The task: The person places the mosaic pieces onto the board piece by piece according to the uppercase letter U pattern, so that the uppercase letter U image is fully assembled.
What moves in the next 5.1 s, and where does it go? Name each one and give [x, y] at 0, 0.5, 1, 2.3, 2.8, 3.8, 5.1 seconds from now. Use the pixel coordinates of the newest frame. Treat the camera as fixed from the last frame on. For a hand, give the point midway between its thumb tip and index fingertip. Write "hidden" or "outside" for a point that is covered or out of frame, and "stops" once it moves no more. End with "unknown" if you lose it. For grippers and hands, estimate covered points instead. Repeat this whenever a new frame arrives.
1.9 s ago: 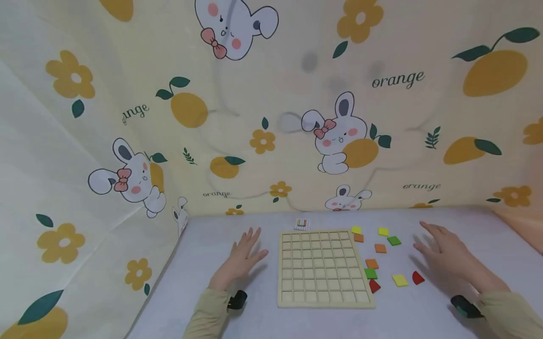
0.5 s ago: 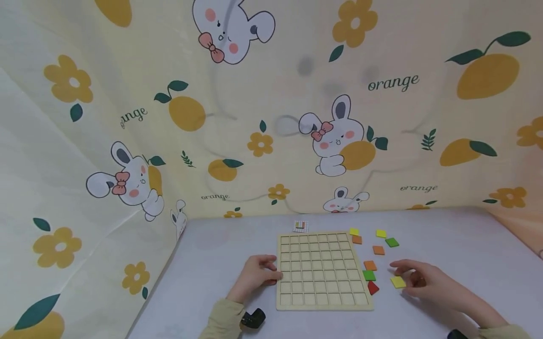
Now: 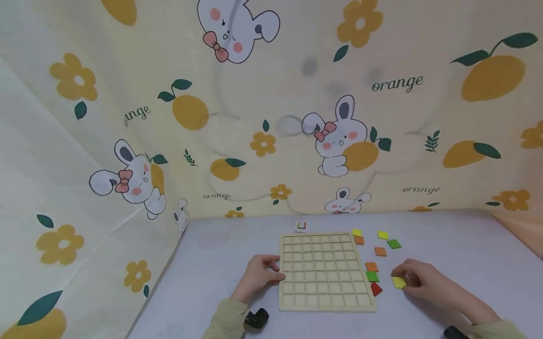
yellow square tile: [399, 282] [384, 259] [334, 250] [296, 247] stops
right hand: [401, 283] [386, 260] [339, 251] [301, 245] [304, 244] [380, 226] [386, 237]

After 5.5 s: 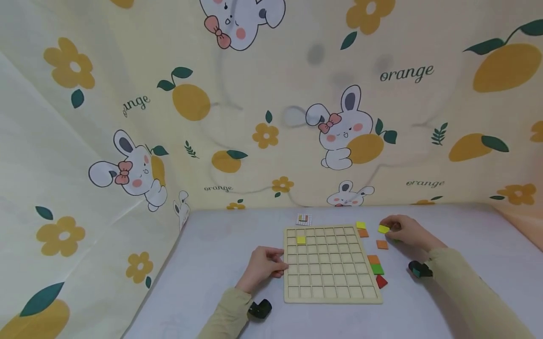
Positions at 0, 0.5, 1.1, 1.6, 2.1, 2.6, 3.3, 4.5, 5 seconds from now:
yellow square tile: [384, 229] [379, 222] [337, 228] [309, 245] stops
right hand: [387, 231] [383, 222] [340, 228] [313, 243] [311, 247] [311, 246] [352, 216] [367, 223] [373, 224]

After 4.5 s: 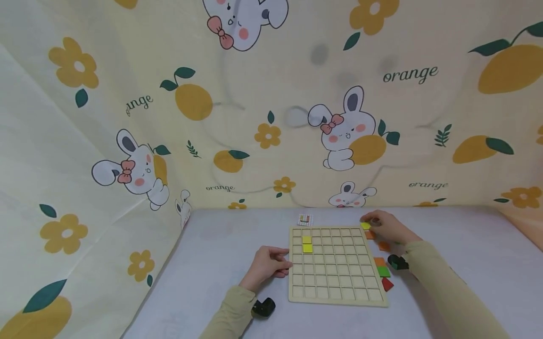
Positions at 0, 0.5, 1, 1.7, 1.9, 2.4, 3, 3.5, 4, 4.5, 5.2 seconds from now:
yellow square tile: [366, 225] [371, 224] [364, 221] [321, 247] [313, 256] [306, 258] stops
right hand: [369, 224] [375, 225] [368, 221] [325, 247] [317, 255] [310, 257] [311, 256] [320, 251] [362, 246] [389, 272] [390, 283]

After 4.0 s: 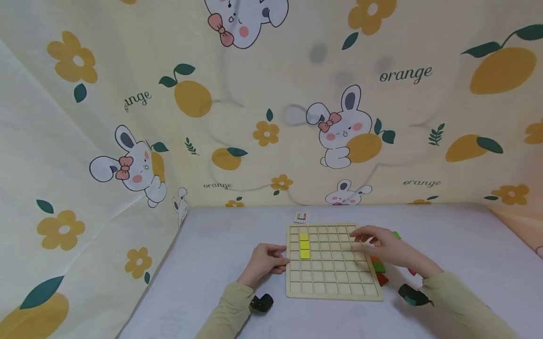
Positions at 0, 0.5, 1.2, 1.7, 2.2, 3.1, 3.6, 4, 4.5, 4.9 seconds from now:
red quarter-circle tile: [382, 280] [382, 280] [382, 280] [382, 280] [382, 281] [384, 280] [379, 269] [352, 255] [321, 255] [311, 261]
right hand: [358, 242] [385, 267] [385, 278] [386, 278] [386, 279] [386, 281] [381, 269] [356, 254] [324, 252] [314, 257]

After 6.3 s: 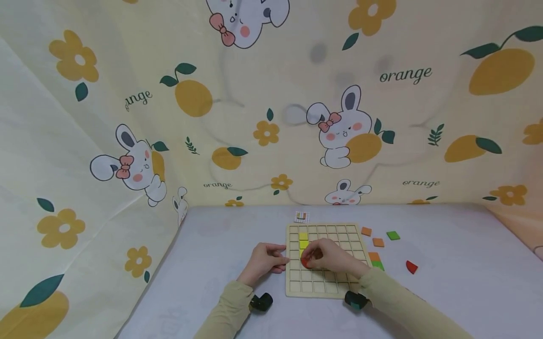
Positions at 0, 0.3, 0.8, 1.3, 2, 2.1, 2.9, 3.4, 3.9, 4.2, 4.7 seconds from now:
green square tile: [378, 266] [378, 266] [378, 266] [378, 266] [378, 266] [378, 266] [378, 265] [378, 264] [356, 253] [337, 255] [320, 265]
right hand: [309, 260] [310, 262] [309, 263] [316, 260] [375, 258] [379, 260] [381, 266] [381, 263] [360, 253] [344, 256] [326, 264]

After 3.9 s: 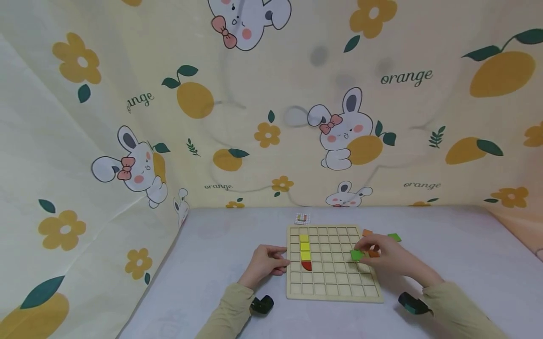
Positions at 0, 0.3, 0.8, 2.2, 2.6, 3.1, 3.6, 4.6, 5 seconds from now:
green square tile: [357, 255] [338, 257] [321, 267] stops
right hand: [361, 255] [345, 258] [327, 266] [322, 265] [322, 264] [325, 264] [358, 244] [395, 236] [395, 237]

